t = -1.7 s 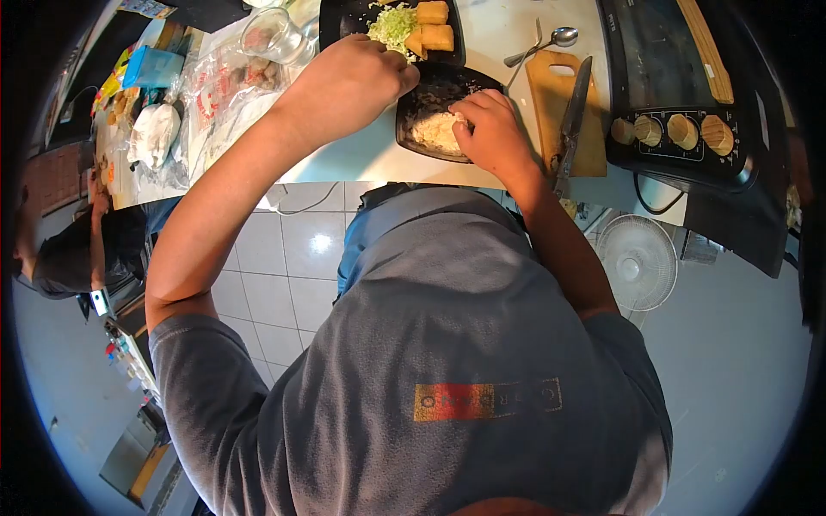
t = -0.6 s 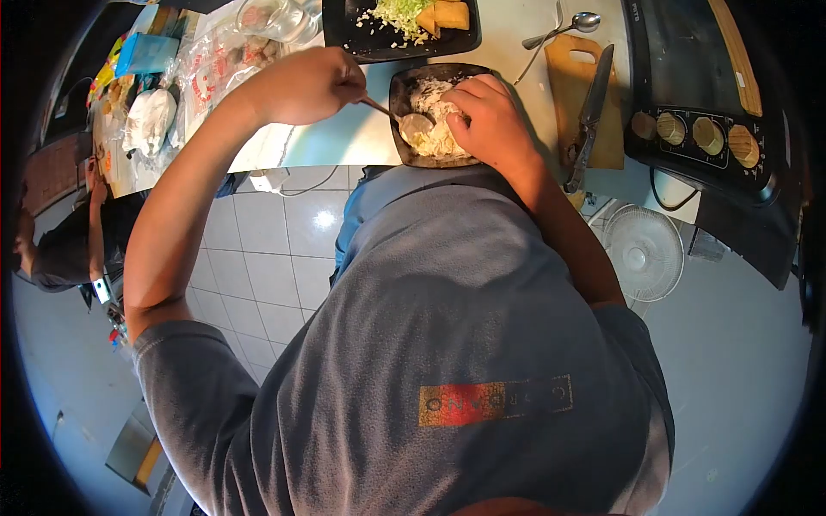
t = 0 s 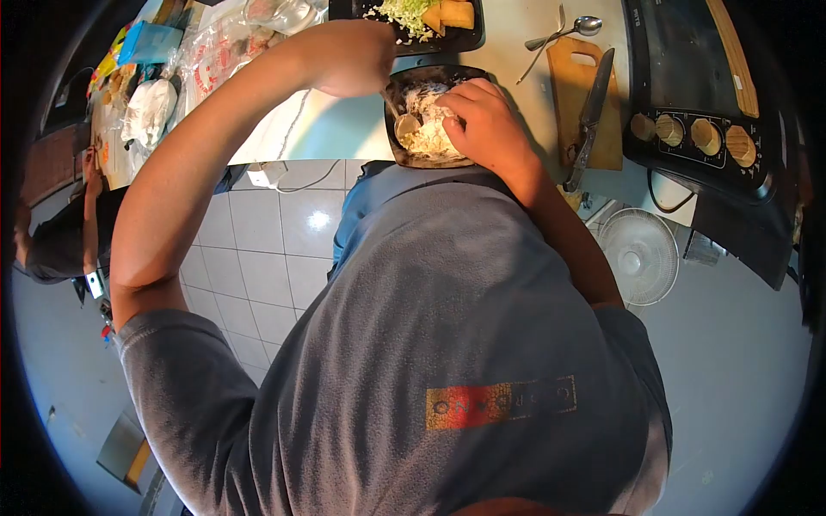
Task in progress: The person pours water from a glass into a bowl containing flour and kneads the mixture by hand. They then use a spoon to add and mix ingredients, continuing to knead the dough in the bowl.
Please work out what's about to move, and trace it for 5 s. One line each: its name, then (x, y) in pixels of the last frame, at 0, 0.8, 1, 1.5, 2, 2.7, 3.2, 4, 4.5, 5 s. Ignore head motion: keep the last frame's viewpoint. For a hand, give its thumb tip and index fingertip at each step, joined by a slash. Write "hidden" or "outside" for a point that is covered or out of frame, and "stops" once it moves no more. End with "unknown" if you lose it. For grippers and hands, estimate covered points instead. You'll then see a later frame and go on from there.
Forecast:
long metal spoon: (391, 106) (377, 77) (376, 76) (390, 59) (377, 57) (370, 70) (363, 65) (348, 15) (337, 28) (337, 28)
pale dough lump: (434, 133) (418, 126) (421, 122) (420, 115) (429, 113) (425, 113) (426, 111) (429, 111) stops
left hand: (371, 79)/(365, 77) (355, 74)/(348, 72) (352, 76)/(345, 74) (364, 42)/(365, 45) (341, 44)/(349, 46) (330, 73)/(337, 72) (301, 70)/(316, 70) (325, 42)/(324, 43) (382, 78)/(370, 64) (397, 80)/(398, 69)
right hand: (449, 114)/(443, 99) (429, 120)/(415, 104) (428, 137)/(410, 110) (429, 119)/(417, 96) (448, 138)/(434, 109) (433, 119)/(435, 86) (432, 121)/(440, 103) (440, 128)/(429, 103) (448, 117)/(434, 93) (443, 127)/(441, 112)

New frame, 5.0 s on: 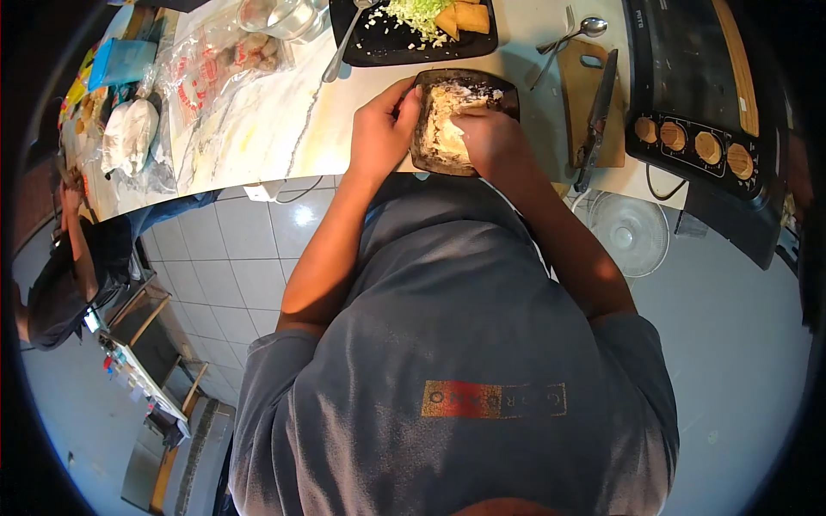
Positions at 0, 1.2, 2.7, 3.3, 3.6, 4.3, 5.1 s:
pale dough lump: (449, 126) (453, 118) (450, 125) (460, 109) (452, 115) (458, 109) (465, 120)
right hand: (463, 137)/(459, 122) (457, 126)/(468, 93) (464, 135)/(450, 115) (458, 118)/(462, 84) (459, 117)/(453, 94) (453, 123)/(461, 88) (473, 128)/(460, 94)

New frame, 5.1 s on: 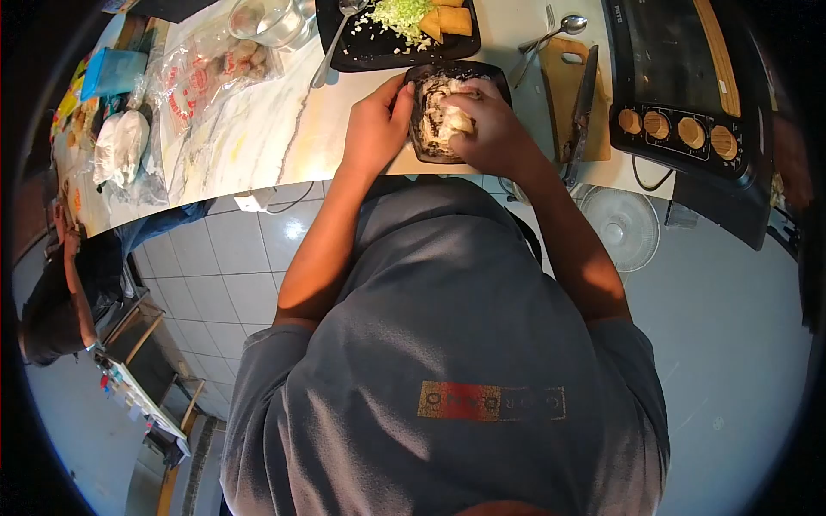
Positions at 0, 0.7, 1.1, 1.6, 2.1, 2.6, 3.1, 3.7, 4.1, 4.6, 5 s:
pale dough lump: (452, 120) (451, 127) (453, 126) (453, 122) (450, 122) (453, 122) (455, 124) (446, 117) (448, 103) (451, 111) (450, 112)
right hand: (460, 127)/(446, 95) (467, 131)/(455, 116) (471, 121)/(469, 116) (468, 125)/(472, 124) (466, 127)/(472, 125) (474, 127)/(471, 121) (466, 132)/(467, 102) (455, 127)/(459, 128) (462, 115)/(449, 94) (458, 125)/(459, 127) (462, 125)/(464, 116)

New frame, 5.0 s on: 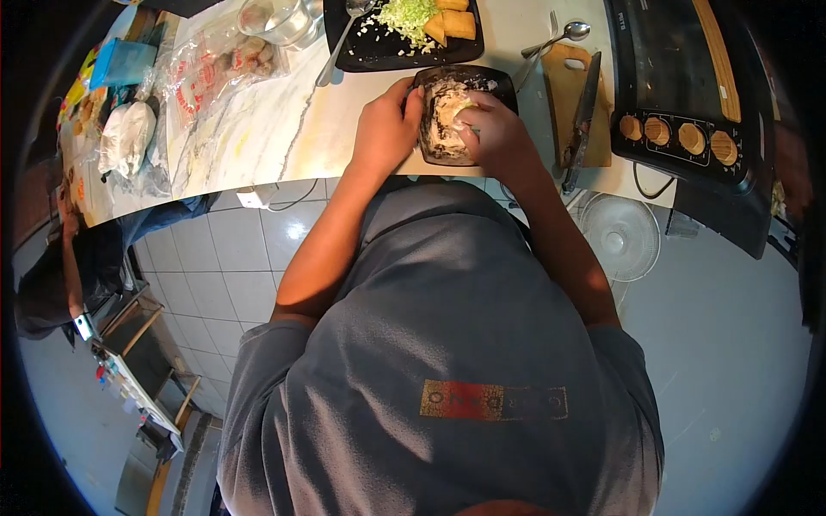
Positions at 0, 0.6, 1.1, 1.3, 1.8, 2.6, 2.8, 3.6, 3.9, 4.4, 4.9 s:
pale dough lump: (452, 114) (450, 114) (459, 130) (460, 129) (454, 122) (465, 125) (464, 125) (465, 124) (460, 124) (462, 119) (448, 124)
right hand: (463, 127)/(465, 118) (452, 123)/(454, 103) (472, 134)/(457, 117) (473, 139)/(457, 126) (458, 131)/(455, 109) (483, 104)/(481, 105) (482, 108)/(480, 114) (475, 115)/(472, 102) (472, 124)/(463, 107) (464, 122)/(469, 101) (461, 120)/(467, 119)

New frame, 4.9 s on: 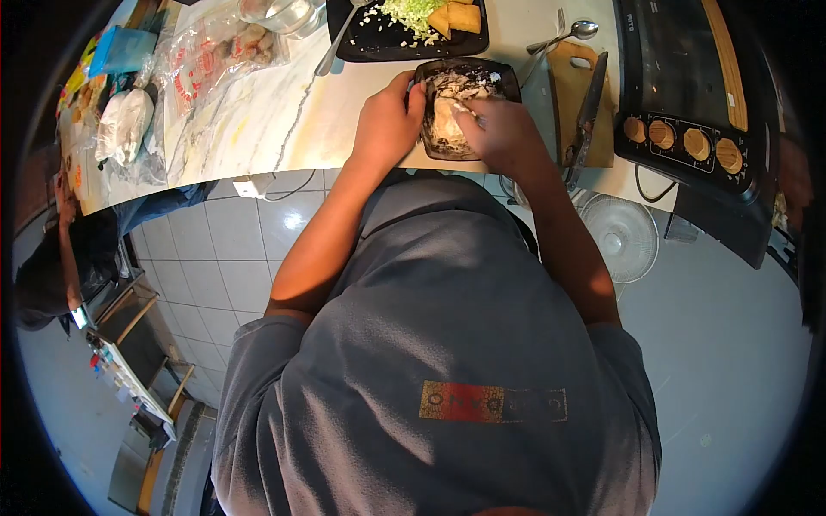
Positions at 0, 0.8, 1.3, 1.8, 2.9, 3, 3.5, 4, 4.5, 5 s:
pale dough lump: (449, 117) (451, 118) (455, 112) (464, 110) (459, 112) (458, 111) (454, 109) (470, 118) (460, 117) (471, 106)
right hand: (463, 114)/(469, 113) (470, 122)/(464, 103) (459, 125)/(459, 93) (458, 119)/(458, 79) (470, 118)/(468, 87) (466, 118)/(461, 83) (461, 124)/(441, 97) (501, 118)/(492, 87) (469, 130)/(454, 99) (466, 119)/(457, 79)

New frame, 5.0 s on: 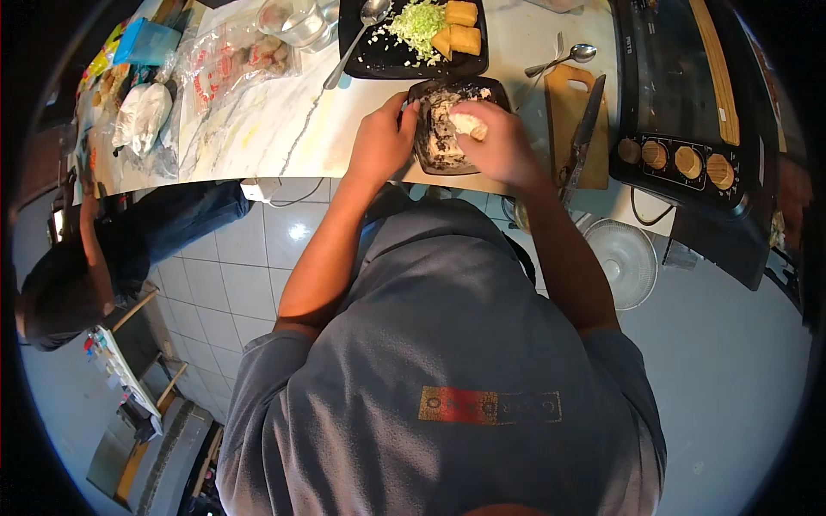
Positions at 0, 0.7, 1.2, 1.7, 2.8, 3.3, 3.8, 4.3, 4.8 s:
pale dough lump: (466, 125) (459, 136) (458, 136) (462, 146) (444, 132) (444, 119) stops
pinch of chopped green onion: hidden (425, 17) (415, 12) (465, 128) hidden hidden hidden hidden hidden
left hand: (417, 103)/(412, 98) (428, 20)/(426, 6) (419, 10)/(413, 8) (447, 133)/(458, 116) (419, 119)/(423, 103) (416, 119)/(421, 104) (412, 113)/(414, 97) (415, 114)/(419, 99) (416, 115)/(420, 100)
right hand: (460, 137)/(454, 98) (480, 141)/(480, 116) (487, 124)/(486, 103) (479, 133)/(477, 108) (442, 136)/(439, 107) (436, 127)/(427, 115) (447, 150)/(431, 139) (453, 125)/(460, 100) (441, 133)/(452, 101)

